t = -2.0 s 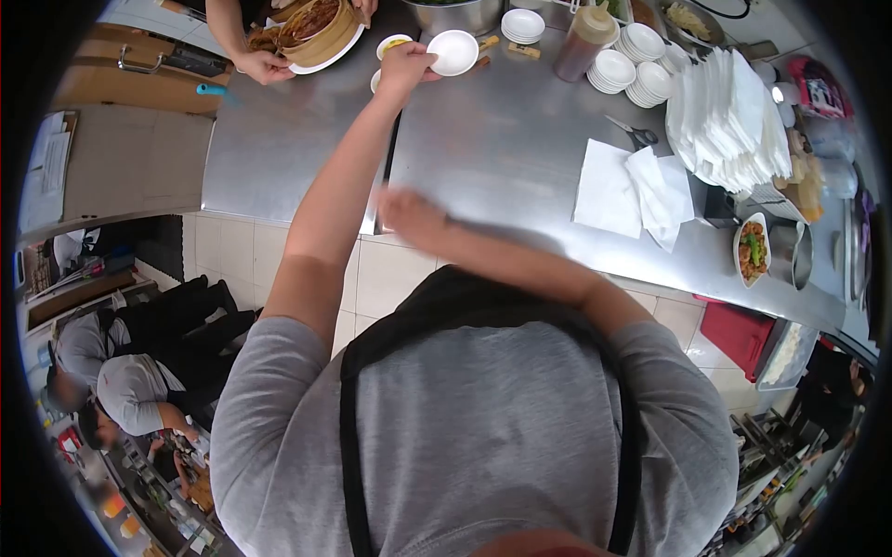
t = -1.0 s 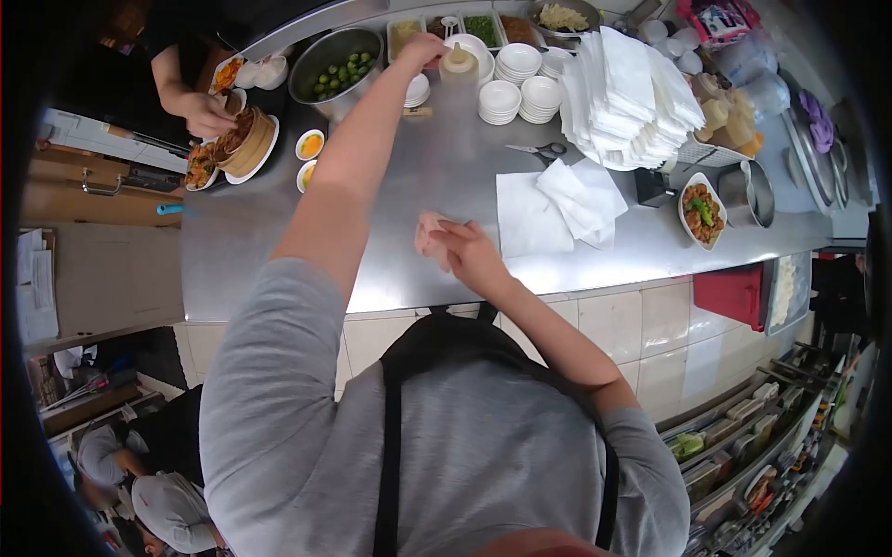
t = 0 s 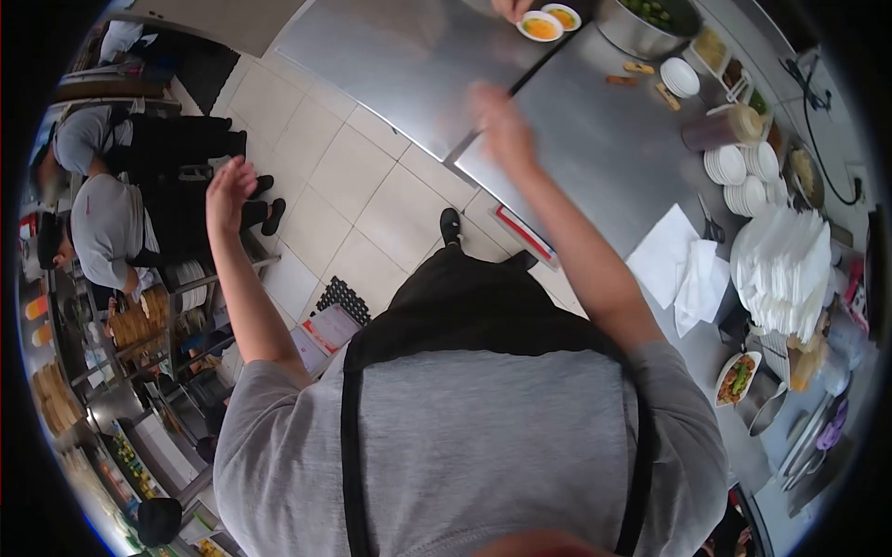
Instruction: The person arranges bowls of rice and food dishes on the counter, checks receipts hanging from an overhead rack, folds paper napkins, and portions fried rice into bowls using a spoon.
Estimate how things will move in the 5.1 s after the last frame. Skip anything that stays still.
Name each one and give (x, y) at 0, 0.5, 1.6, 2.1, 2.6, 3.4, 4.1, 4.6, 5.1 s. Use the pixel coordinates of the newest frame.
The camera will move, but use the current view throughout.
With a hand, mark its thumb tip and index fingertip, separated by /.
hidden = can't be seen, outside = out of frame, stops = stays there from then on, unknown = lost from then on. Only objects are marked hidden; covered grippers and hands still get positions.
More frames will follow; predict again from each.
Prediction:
pink cleaning cloth: (485, 104) (400, 94) (363, 63) (291, 35) (494, 60) (570, 99) (402, 234) (647, 166) (449, 200)
left hand: (235, 157)/(244, 152) (277, 204)/(282, 207) (306, 262)/(304, 268) (309, 251)/(310, 253) (318, 233)/(318, 236) (344, 218)/(343, 220) (359, 240)/(358, 236) (346, 240)/(344, 238) (358, 227)/(358, 221)
right hand: (467, 126)/(455, 124) (380, 94)/(372, 91) (334, 72)/(330, 59) (280, 44)/(276, 39) (476, 68)/(469, 52) (557, 114)/(571, 97) (397, 207)/(384, 190) (682, 160)/(697, 161) (480, 208)/(466, 190)

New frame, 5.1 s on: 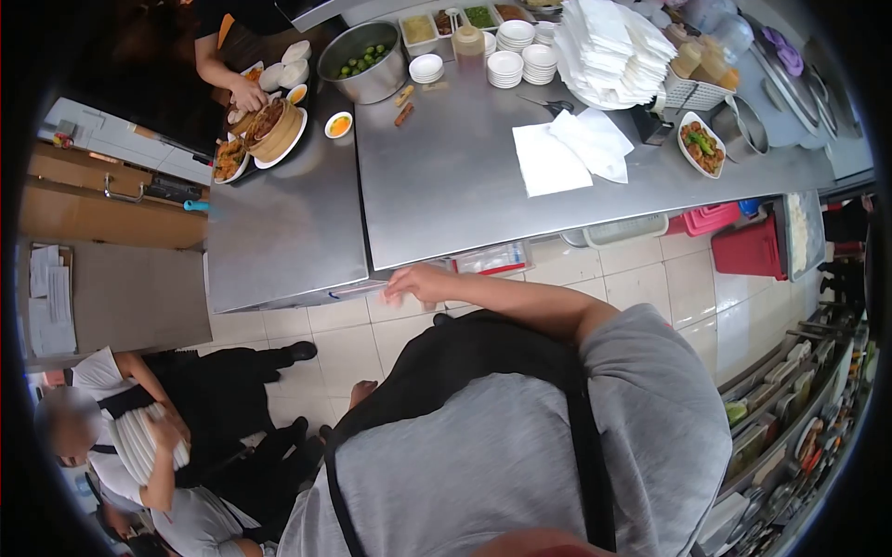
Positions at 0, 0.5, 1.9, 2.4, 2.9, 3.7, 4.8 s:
pink cleaning cloth: (394, 294) (416, 230) (439, 147) stops
bunch of folded white napkins: (587, 143) (587, 143) (580, 140) (570, 130) (565, 147) (556, 133) (591, 20)
left hand: (378, 379)/(374, 376) (387, 336)/(390, 339) (514, 140)/(506, 128) (557, 116)/(540, 98) (544, 149)/(535, 131) (520, 116)/(524, 113) (525, 104)/(525, 98)
right hand: (410, 274)/(391, 275) (433, 247)/(403, 234) (608, 138)/(609, 131) (610, 129)/(609, 110) (609, 128)/(614, 122) (609, 121)/(609, 110) (615, 16)/outside

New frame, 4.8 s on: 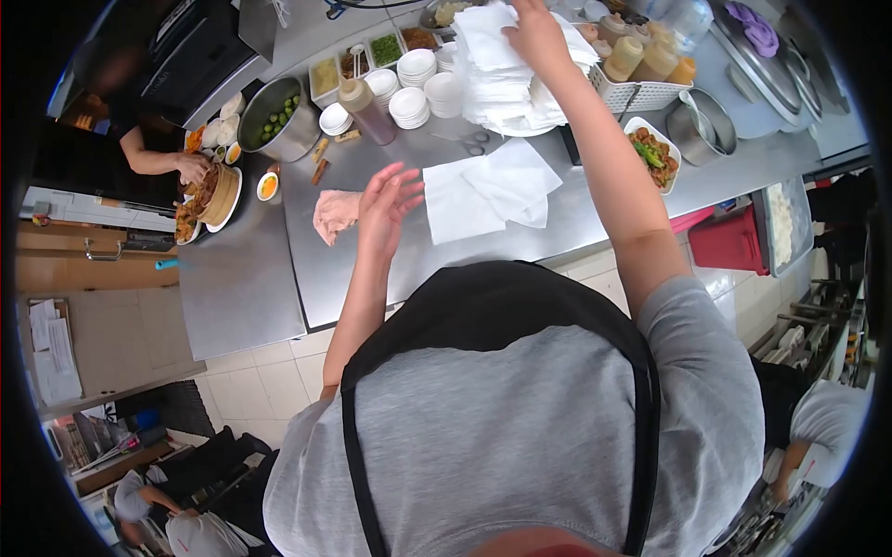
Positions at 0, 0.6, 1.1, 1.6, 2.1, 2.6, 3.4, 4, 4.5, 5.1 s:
bunch of folded white napkins: (489, 36) (499, 52) (499, 52) (499, 52) (499, 52) (499, 52) hidden hidden hidden hidden
loose white paper napkins: (517, 180) (515, 181) (476, 178) (460, 200) (482, 187) (466, 193) (465, 193) (458, 183) (466, 187) (467, 187)
left hand: (394, 174)/(400, 162) (424, 182)/(429, 174) (448, 180)/(445, 151) (426, 170)/(424, 158) (394, 186)/(396, 182) (443, 187)/(451, 176) (434, 228)/(444, 214) (479, 220)/(471, 179) (491, 236)/(498, 205) (473, 218)/(479, 190)
right hand: (511, 27)/(518, 0) (542, 177)/(544, 168) (516, 166)/(513, 152) (479, 218)/(486, 163) (507, 171)/(509, 132) (492, 172)/(501, 139) (492, 227)/(489, 218) (477, 195)/(485, 184) (533, 184)/(536, 172) (512, 200)/(517, 189)

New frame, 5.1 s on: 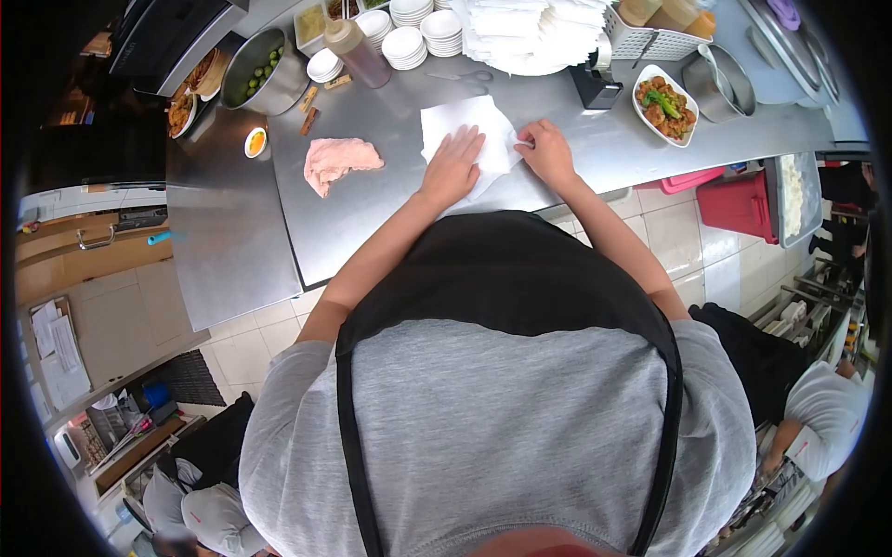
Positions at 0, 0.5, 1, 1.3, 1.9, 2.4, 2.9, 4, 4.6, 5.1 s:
loose white paper napkins: (470, 128) (408, 114) (358, 109) (460, 122) (428, 86) (464, 120) stops
thin stack of flat white napkins: hidden (463, 146) (460, 142) (467, 153) (463, 142) (473, 149) (473, 149) (481, 155) stops
left hand: (477, 161)/(483, 131) (403, 114)/(408, 112) (359, 126)/(366, 122) (460, 166)/(472, 143) (418, 104)/(416, 90) (483, 147)/(468, 109) (479, 181)/(460, 139) (474, 158)/(478, 130) (485, 156)/(483, 124) (480, 150)/(481, 119)
right hand: (520, 142)/(525, 130) (498, 109)/(499, 96) (486, 179)/(460, 173) (504, 184)/(489, 173) (485, 120)/(495, 117) (508, 123)/(509, 101) (494, 177)/(490, 145) (506, 155)/(495, 144) (509, 145)/(503, 134) (507, 139)/(500, 132)

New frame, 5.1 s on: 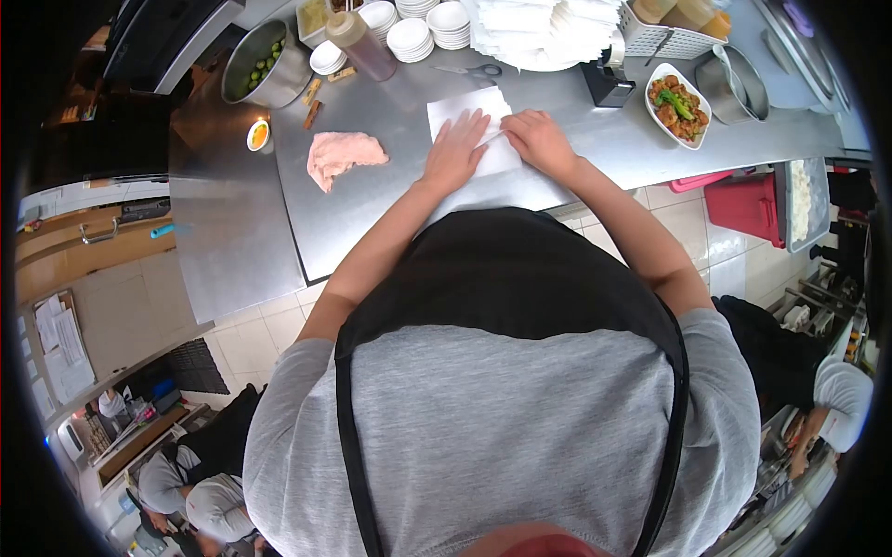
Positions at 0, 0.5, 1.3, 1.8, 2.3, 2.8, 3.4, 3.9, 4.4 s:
loose white paper napkins: (467, 110) (467, 110) (467, 110) (467, 110) (469, 114) (459, 72) (507, 166) (520, 176) (501, 165)
thin stack of flat white napkins: (491, 150) (484, 158) (480, 161) (487, 160) (479, 155) (475, 142) (467, 118) (472, 131) (469, 127)
left hand: (487, 147)/(489, 115) (473, 145)/(483, 119) (475, 135)/(478, 115) (482, 153)/(488, 124) (471, 131)/(468, 113) (447, 88)/(445, 65) (490, 158)/(491, 150) (501, 179)/(501, 179) (486, 166)/(485, 165)
right hand: (515, 137)/(508, 129) (516, 167)/(511, 158) (506, 171)/(505, 157) (508, 167)/(508, 160) (508, 150)/(506, 139) (491, 107)/(499, 103) (501, 129)/(500, 123) (498, 108)/(499, 96) (497, 119)/(496, 93)

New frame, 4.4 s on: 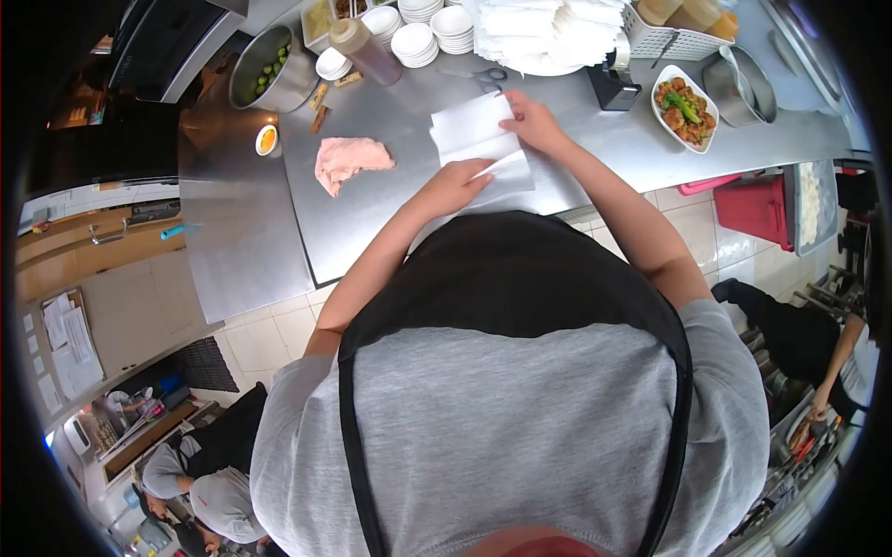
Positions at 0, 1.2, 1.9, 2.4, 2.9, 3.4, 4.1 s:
loose white paper napkins: (505, 171) (446, 70) (471, 111) (473, 111) (457, 73) (475, 114) (475, 114)
thin stack of flat white napkins: (474, 132) (478, 147) (494, 162) (486, 164) (476, 148) (493, 161) (486, 168)
left hand: (490, 172)/(489, 171) (435, 92)/(433, 64) (488, 133)/(493, 103) (477, 133)/(484, 104) (439, 93)/(442, 64) (489, 139)/(491, 104) (488, 138)/(490, 106)
right hand: (502, 123)/(501, 97) (499, 115)/(500, 84) (516, 134)/(516, 113) (514, 172)/(509, 162) (493, 117)/(508, 115) (513, 118)/(517, 98) (515, 173)/(507, 166)

